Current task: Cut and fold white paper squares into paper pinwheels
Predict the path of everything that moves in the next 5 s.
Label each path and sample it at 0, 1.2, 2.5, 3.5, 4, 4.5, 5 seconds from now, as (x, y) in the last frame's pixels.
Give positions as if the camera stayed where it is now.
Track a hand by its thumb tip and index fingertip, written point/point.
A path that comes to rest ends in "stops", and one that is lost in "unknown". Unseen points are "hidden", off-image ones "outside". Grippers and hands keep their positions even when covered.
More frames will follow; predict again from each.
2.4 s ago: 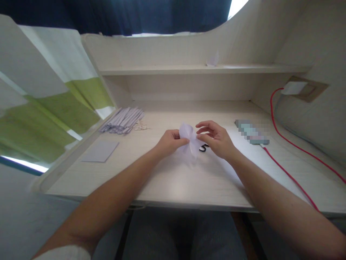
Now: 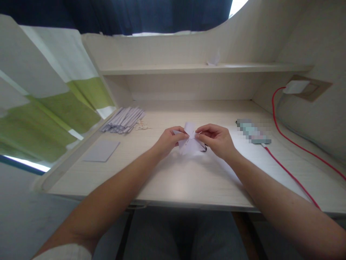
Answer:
left hand: (190, 138)/(187, 136) (193, 141)/(190, 139) (188, 146)/(189, 144) stops
right hand: (195, 136)/(196, 134) (196, 135)/(201, 133) (197, 137)/(201, 135) (193, 141)/(190, 141) (194, 138)/(195, 139) (192, 140)/(196, 139) (191, 139)/(200, 141)

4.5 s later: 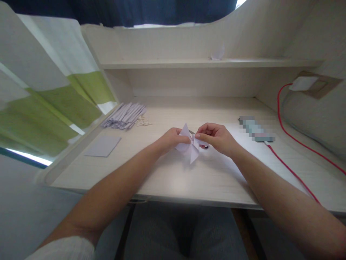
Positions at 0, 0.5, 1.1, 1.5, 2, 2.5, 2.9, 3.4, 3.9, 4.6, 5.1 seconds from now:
white paper pinwheel: (190, 144) (191, 143) (191, 143) (191, 144) (191, 143) (191, 134) (192, 135) (194, 135) (195, 136) (194, 137) (194, 140)
left hand: (191, 143)/(192, 143) (193, 143)/(191, 143) (194, 143)/(192, 144) (193, 142)/(192, 143) (196, 143)/(194, 143) (191, 133)/(189, 133) (194, 134)/(191, 135) (192, 136)/(192, 137) (193, 136)/(193, 137) stops
right hand: (195, 136)/(199, 136) (193, 135)/(202, 137) (194, 137)/(202, 137) (195, 137)/(202, 138) (196, 136)/(203, 138) (195, 132)/(193, 134) (192, 134)/(194, 136) (195, 135)/(197, 138) (196, 135)/(198, 139) (197, 140)/(195, 142) (196, 143)/(196, 146)

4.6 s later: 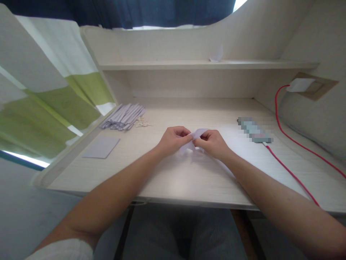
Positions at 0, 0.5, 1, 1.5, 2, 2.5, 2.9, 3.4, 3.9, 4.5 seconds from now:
white paper pinwheel: (193, 139) (192, 141) (197, 135) (201, 135) (201, 135) (202, 136) (199, 136) (196, 135) (195, 135) (194, 136)
left hand: (194, 137)/(192, 139) (194, 136)/(192, 138) (189, 132)/(186, 128) (192, 136)/(191, 132) (191, 138)/(195, 128) (192, 138)/(195, 128) (193, 136)/(195, 137) (195, 137)/(194, 139) (193, 138)/(193, 140) (188, 140)/(190, 142)
right hand: (196, 142)/(193, 144) (194, 144)/(194, 147) (199, 135)/(200, 137) (201, 134)/(201, 135) (201, 134)/(201, 134) (200, 135)/(200, 136) (200, 135)/(200, 137) (197, 137)/(198, 142) (195, 138)/(195, 141) (193, 140)/(192, 143)

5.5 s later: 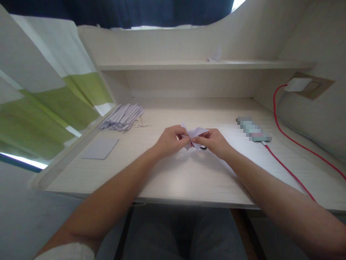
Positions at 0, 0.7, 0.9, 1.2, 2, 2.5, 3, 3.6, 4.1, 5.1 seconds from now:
white paper pinwheel: (193, 135) (194, 134) (194, 134) (194, 135) (194, 136) (193, 137) (193, 138) (194, 138) (205, 124) (202, 127)
left hand: (189, 139)/(190, 144) (189, 139)/(186, 127) (191, 140)/(189, 138) (192, 140)/(189, 140) (194, 140)/(188, 128) (193, 140)/(191, 134) (191, 137)/(188, 136) (191, 138)/(187, 137) (192, 138)/(188, 136) (195, 139)/(196, 134)
right hand: (191, 140)/(192, 144) (195, 136)/(196, 138) (195, 136)/(196, 138) (194, 135)/(196, 137) (195, 136)/(196, 141) (194, 136)/(195, 139) (194, 136)/(198, 139) (195, 137)/(197, 139) (204, 126)/(208, 129) (201, 127)/(203, 130)

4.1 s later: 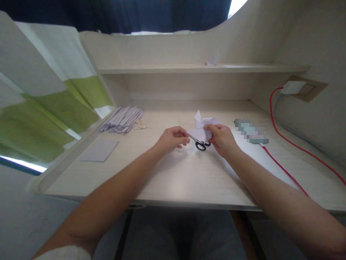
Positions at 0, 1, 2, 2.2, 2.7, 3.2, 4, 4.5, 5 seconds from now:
white paper pinwheel: (203, 126) (200, 129) (196, 131) (195, 132) (194, 132) (194, 132) (193, 133) (189, 141) (189, 141)
left hand: (191, 140)/(187, 138) (194, 141)/(195, 136) (188, 137)/(188, 140) (188, 137)/(187, 141) (189, 135)/(187, 140) (188, 135)/(186, 139) (188, 137)/(186, 141) (187, 136)/(186, 134) (186, 138)/(185, 139)
right hand: (203, 128)/(206, 130) (200, 129)/(202, 132) (195, 133)/(194, 135) (194, 134)/(194, 135) (192, 135)/(193, 136) (191, 136)/(191, 135) (190, 137)/(191, 139) (189, 141)/(192, 147) (191, 142)/(192, 146)

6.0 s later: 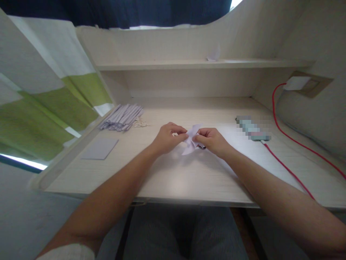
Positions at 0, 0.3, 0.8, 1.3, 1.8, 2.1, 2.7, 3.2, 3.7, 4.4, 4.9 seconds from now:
white paper pinwheel: (191, 139) (191, 138) (191, 133) (190, 135) (190, 135) (190, 135) (191, 138) (184, 133) (182, 128) (118, 108) (110, 108)
left hand: (187, 136)/(189, 137) (189, 139)/(189, 130) (193, 135)/(189, 135) (191, 138)/(189, 139) (189, 139)/(186, 139) (189, 139)/(186, 140) (190, 138)/(188, 139) (184, 135)/(182, 136) (180, 129)/(179, 132) (119, 109)/(118, 111) (110, 108)/(112, 111)
right hand: (193, 139)/(195, 143) (193, 138)/(196, 143) (194, 135)/(196, 139) (191, 137)/(191, 140) (193, 136)/(195, 140) (192, 136)/(195, 139) (192, 137)/(192, 137) (195, 130)/(196, 131) (192, 125)/(192, 130) (146, 119)/(145, 119) (137, 117)/(139, 114)

